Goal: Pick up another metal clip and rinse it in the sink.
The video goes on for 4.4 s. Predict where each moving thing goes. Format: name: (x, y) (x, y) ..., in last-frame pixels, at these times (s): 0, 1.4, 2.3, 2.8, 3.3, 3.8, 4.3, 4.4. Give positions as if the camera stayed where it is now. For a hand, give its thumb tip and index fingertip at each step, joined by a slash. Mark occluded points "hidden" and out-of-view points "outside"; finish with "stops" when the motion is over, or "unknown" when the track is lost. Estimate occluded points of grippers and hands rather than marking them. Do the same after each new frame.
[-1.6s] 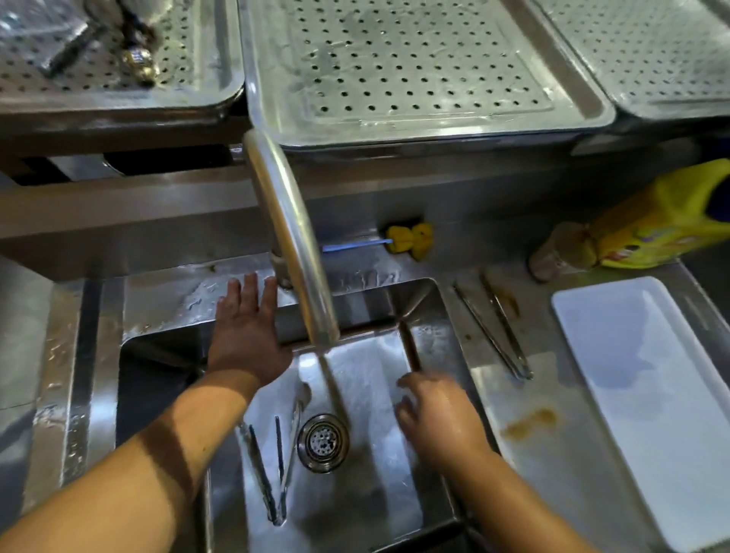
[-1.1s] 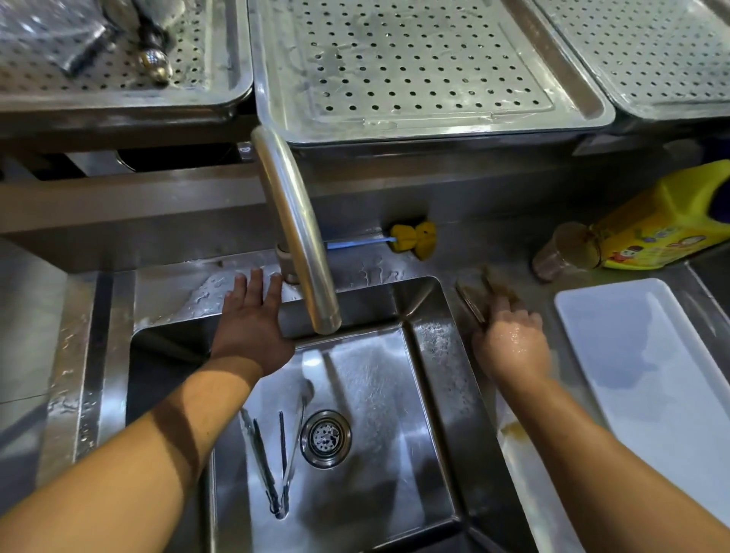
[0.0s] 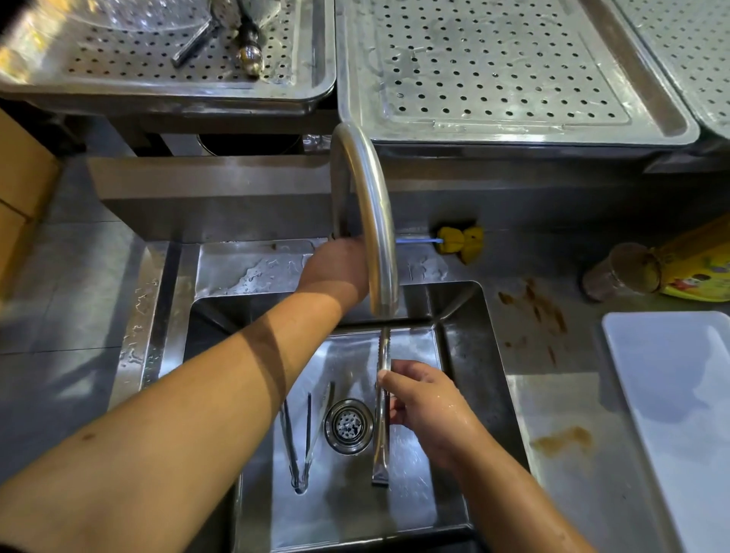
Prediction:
long metal tongs: (382, 405) (363, 407) (343, 387) (343, 380) (332, 373) (334, 397) (352, 368) (368, 357)
left hand: (358, 260)/(354, 251) (364, 271)/(360, 268) (344, 400)/(338, 426) (342, 367)/(347, 405) (323, 372)/(330, 401) (326, 414)/(338, 428) (352, 362)/(364, 376) (361, 352)/(372, 365)
right hand: (379, 375)/(373, 375) (360, 370)/(351, 371) (361, 325)/(343, 342) (364, 317)/(342, 337) (348, 335)/(341, 335) (358, 333)/(342, 343) (373, 332)/(364, 336) (383, 332)/(378, 331)

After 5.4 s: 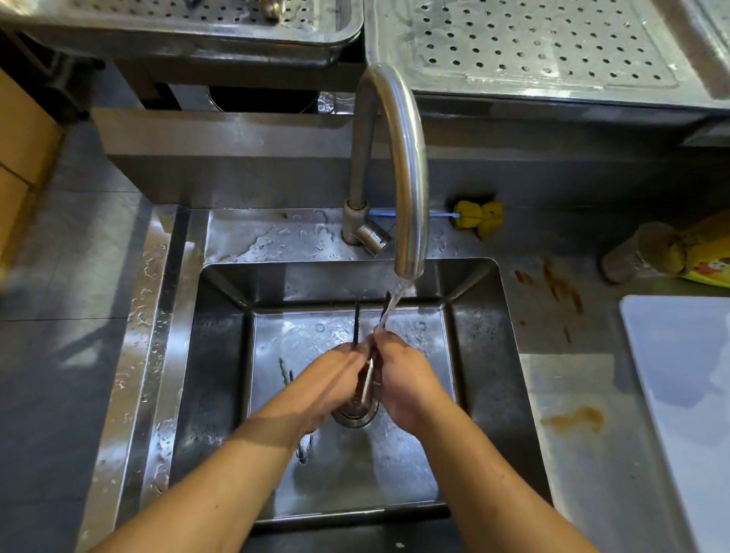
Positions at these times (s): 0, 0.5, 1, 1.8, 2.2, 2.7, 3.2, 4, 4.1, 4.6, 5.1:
long metal tongs: (368, 356) (401, 355) (389, 357) (390, 338) (391, 335) (382, 346) (385, 343) (385, 344) (380, 341) (381, 350) (386, 347)
left hand: (372, 336)/(377, 362) (385, 368)/(382, 350) (378, 322)/(388, 337) (387, 337)/(376, 320) (382, 344)/(389, 344) (390, 312)/(386, 335) (401, 335)/(399, 344) (390, 303)/(387, 337) (373, 301)/(387, 335) (355, 322)/(369, 335) (381, 304)/(391, 338)
right hand: (375, 332)/(358, 344) (407, 334)/(397, 348) (400, 334)/(385, 341) (388, 352)/(394, 334) (393, 334)/(386, 361) (386, 338)/(378, 348) (382, 351)/(389, 342) (380, 352)/(381, 355) (381, 347)/(371, 358) (370, 363)/(386, 339) (379, 370)/(387, 335)

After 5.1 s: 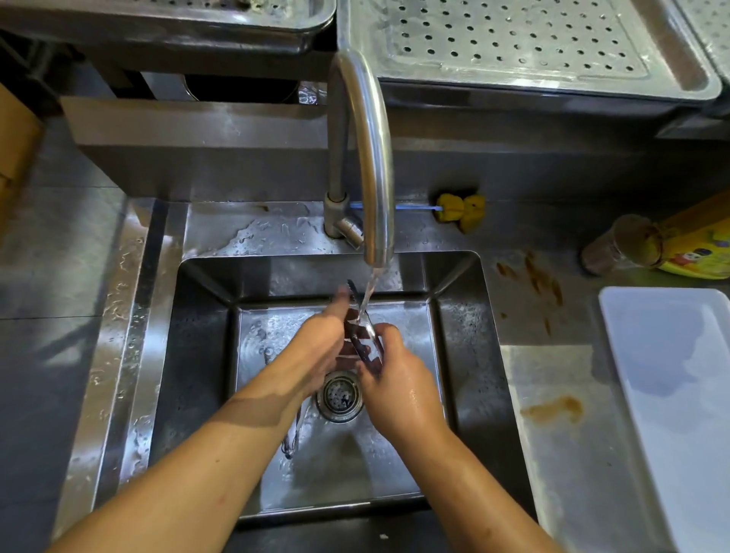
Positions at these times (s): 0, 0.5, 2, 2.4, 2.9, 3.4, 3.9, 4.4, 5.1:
long metal tongs: (366, 340) (356, 336) (352, 315) (326, 329) (326, 340) (352, 317) (351, 330) (353, 354) (347, 342)
white plastic tongs: (297, 428) (297, 428) (297, 428) (297, 428) (297, 428) (287, 396) (288, 373) (340, 323) (359, 345)
short metal tongs: (290, 436) (290, 436) (290, 436) (290, 436) (290, 436) (290, 436) (290, 436) (290, 436) (289, 389)
left hand: (361, 296)/(371, 331) (381, 326)/(375, 341) (348, 317)/(364, 325) (341, 315)/(340, 329) (305, 310)/(328, 356) (302, 425)/(305, 410) (294, 395)/(293, 389) (339, 363)/(328, 341) (300, 406)/(278, 393)
right hand: (359, 362)/(367, 328) (370, 343)/(359, 350) (356, 323)/(343, 309) (346, 335)/(337, 334) (320, 351)/(320, 347) (337, 298)/(336, 324) (335, 314)/(338, 333) (324, 307)/(336, 327) (337, 324)/(347, 329)

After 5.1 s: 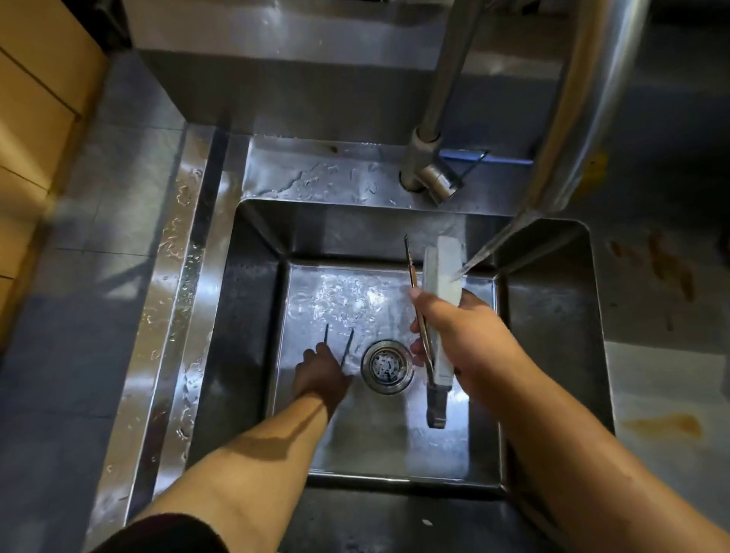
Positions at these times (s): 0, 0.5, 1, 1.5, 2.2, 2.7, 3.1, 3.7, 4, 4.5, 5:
long metal tongs: (420, 314) (414, 318) (436, 309) (443, 316) (454, 306) (450, 319) (436, 307) (447, 302) (439, 292) (452, 302) (427, 307)
white plastic tongs: (444, 319) (438, 332) (458, 322) (447, 309) (441, 296) (442, 308) (431, 321) (449, 305) (455, 283) (446, 319) (440, 284)
short metal tongs: (336, 353) (369, 342) (434, 301) (438, 336) (440, 328) (448, 336) (435, 307) (455, 314) (434, 290) (454, 313) (422, 297)
left hand: (346, 372)/(324, 355) (385, 355)/(364, 319) (439, 346)/(465, 324) (483, 287)/(469, 296) (476, 256)/(469, 274) (477, 286)/(461, 292) (446, 265)/(452, 283) (476, 261)/(479, 281) (477, 249)/(443, 253) (460, 252)/(476, 264) (461, 261)/(436, 272)
right hand: (412, 291)/(419, 298) (401, 310)/(413, 313) (411, 295)/(422, 297) (421, 330)/(436, 294) (412, 323)/(437, 282) (429, 351)/(442, 287) (425, 362)/(445, 285) (418, 336)/(422, 313) (435, 326)/(453, 300) (419, 329)/(422, 311) (422, 338)/(440, 298)

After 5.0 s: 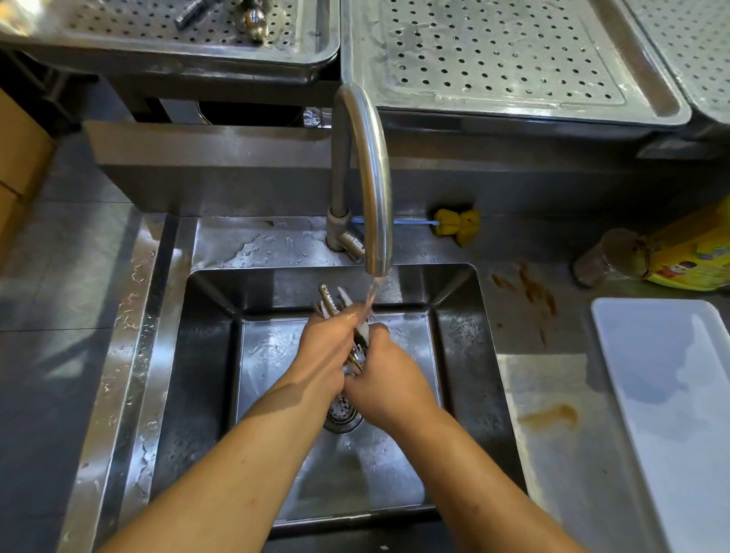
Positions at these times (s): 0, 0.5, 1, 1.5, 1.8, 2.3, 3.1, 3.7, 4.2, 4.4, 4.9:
long metal tongs: (351, 344) (362, 368) (359, 333) (337, 324) (307, 318) (331, 321) (352, 335) (342, 323) (349, 333) (335, 330) (349, 344)
white plastic tongs: (354, 325) (366, 341) (350, 341) (339, 318) (301, 306) (322, 313) (342, 337) (357, 323) (348, 328) (325, 338) (326, 344)
short metal tongs: (344, 336) (361, 377) (360, 337) (327, 327) (302, 323) (328, 327) (345, 348) (340, 338) (335, 331) (324, 340) (328, 350)
left hand: (372, 304)/(359, 315) (368, 300)/(382, 313) (368, 300)/(375, 309) (338, 270)/(348, 284) (290, 274)/(304, 278) (315, 294)/(323, 288) (347, 308)/(335, 294) (368, 328)/(358, 301) (375, 316)/(360, 316) (340, 317)/(342, 315) (347, 324)/(349, 324)
right hand: (348, 370)/(360, 335) (345, 373)/(343, 358) (345, 365)/(361, 334) (338, 348)/(341, 328) (310, 338)/(310, 311) (355, 285)/(357, 294) (379, 338)/(372, 328) (336, 345)/(333, 342) (341, 359)/(350, 331) (351, 328)/(351, 288) (352, 342)/(358, 314)

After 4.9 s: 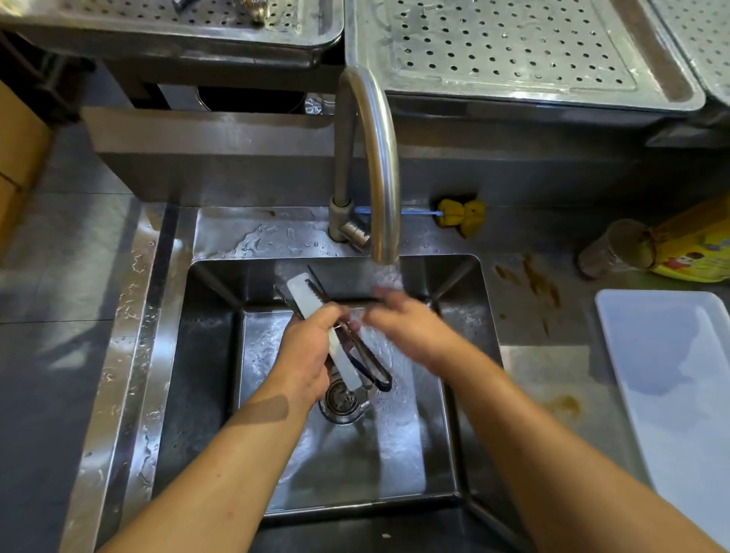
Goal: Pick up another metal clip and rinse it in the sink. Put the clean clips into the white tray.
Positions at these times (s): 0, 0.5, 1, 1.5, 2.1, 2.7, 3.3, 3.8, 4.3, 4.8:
long metal tongs: (351, 335) (423, 364) (464, 373) (468, 372) (507, 359) (580, 347) (570, 364) (570, 364) (572, 359) (633, 357)
white plastic tongs: (328, 335) (437, 377) (492, 374) (503, 382) (550, 398) (624, 369) (628, 396) (641, 408) (642, 419) (642, 419)
short metal tongs: (331, 341) (404, 366) (454, 371) (458, 370) (483, 371) (544, 360) (546, 367) (560, 372) (548, 360) (565, 379)
white plastic tray: (676, 405) (676, 405) (724, 417) (601, 411) (595, 414) stops
left hand: (350, 315)/(352, 315) (445, 368)/(430, 362) (483, 361)/(469, 349) (492, 364)/(477, 347) (542, 359)/(514, 355) (619, 360)/(566, 344) (557, 371)/(513, 308) (584, 384)/(523, 343) (550, 379)/(529, 346) (569, 387)/(565, 346)
right hand: (355, 333)/(361, 306) (407, 412)/(419, 390) (626, 423)/(646, 426) (531, 407)/(536, 411) (511, 384)/(501, 391) (589, 359)/(575, 371) (611, 384)/(611, 363) (603, 409)/(608, 387) (559, 375)/(578, 375) (639, 366)/(632, 390)

